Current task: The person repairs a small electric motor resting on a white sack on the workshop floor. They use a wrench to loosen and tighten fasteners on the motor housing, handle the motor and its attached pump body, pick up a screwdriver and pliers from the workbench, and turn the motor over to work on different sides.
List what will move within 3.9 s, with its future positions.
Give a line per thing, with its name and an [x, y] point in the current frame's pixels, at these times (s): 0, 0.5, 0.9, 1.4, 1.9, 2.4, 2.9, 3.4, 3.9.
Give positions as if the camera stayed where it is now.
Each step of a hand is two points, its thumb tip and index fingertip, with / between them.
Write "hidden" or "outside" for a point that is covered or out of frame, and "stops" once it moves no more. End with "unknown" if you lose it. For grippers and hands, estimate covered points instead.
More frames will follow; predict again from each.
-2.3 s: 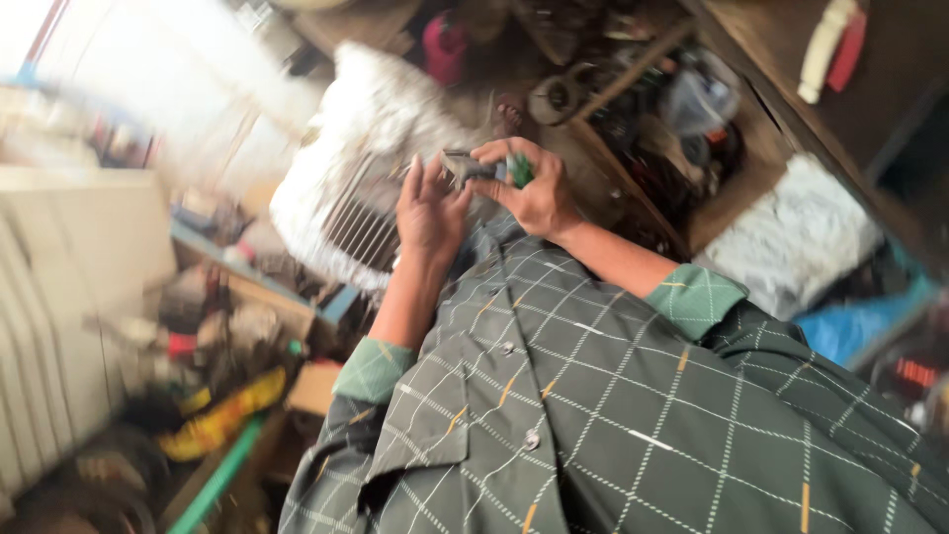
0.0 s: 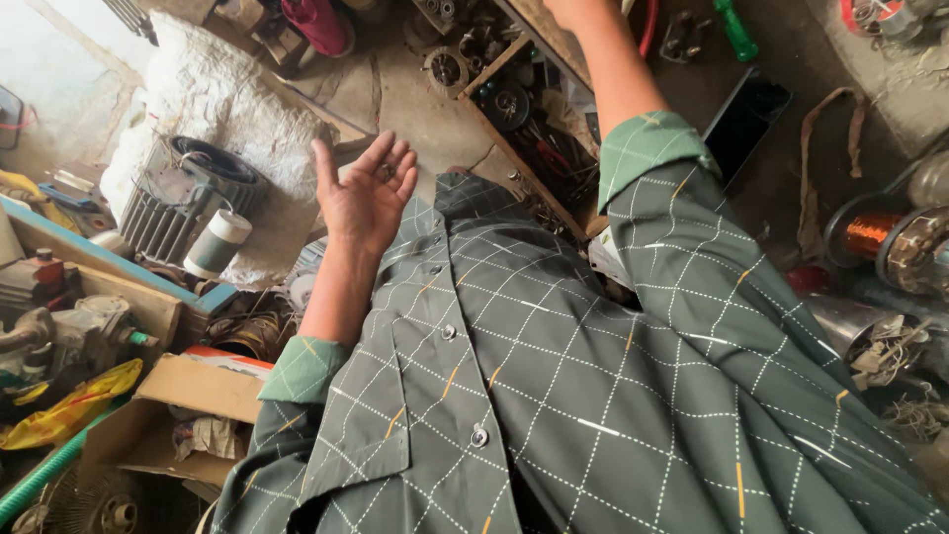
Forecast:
small black terminal block with studs: [682, 37] [682, 37] [685, 36] [443, 116] [151, 139] [42, 173] [39, 178] [68, 175] [54, 188]
left hand: [312, 145]/[393, 137] [317, 155]/[388, 148] [335, 153]/[394, 154] [434, 151]/[463, 124] [252, 156]/[281, 108] [238, 178]/[238, 133] [211, 181]/[226, 131] [241, 180]/[249, 131] [278, 186]/[278, 145]

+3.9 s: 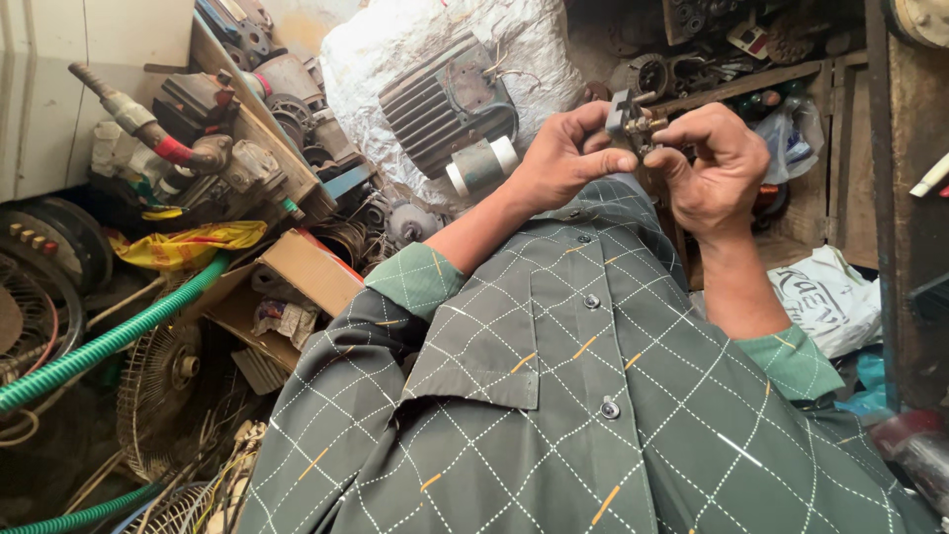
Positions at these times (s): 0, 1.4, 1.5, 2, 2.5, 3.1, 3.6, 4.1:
small black terminal block with studs: [632, 122] [647, 149] [647, 132] [698, 106] [806, 151] [919, 150] outside outside
small metal nuts and washers: hidden hidden hidden hidden hidden [634, 147] [572, 127] hidden
left hand: [632, 165]/[639, 126] [617, 160]/[608, 163] [620, 157]/[613, 161] [671, 116]/[664, 119] [776, 169]/[759, 165] [559, 114]/[660, 97] [464, 102]/[589, 71] [409, 112]/[524, 71]
right hand: [648, 156]/[665, 141] [641, 154]/[654, 163] [648, 152]/[650, 151] [694, 107]/[691, 110] [802, 155]/[783, 172] outside/[948, 153] [606, 128]/[599, 111] [528, 115]/[517, 108]

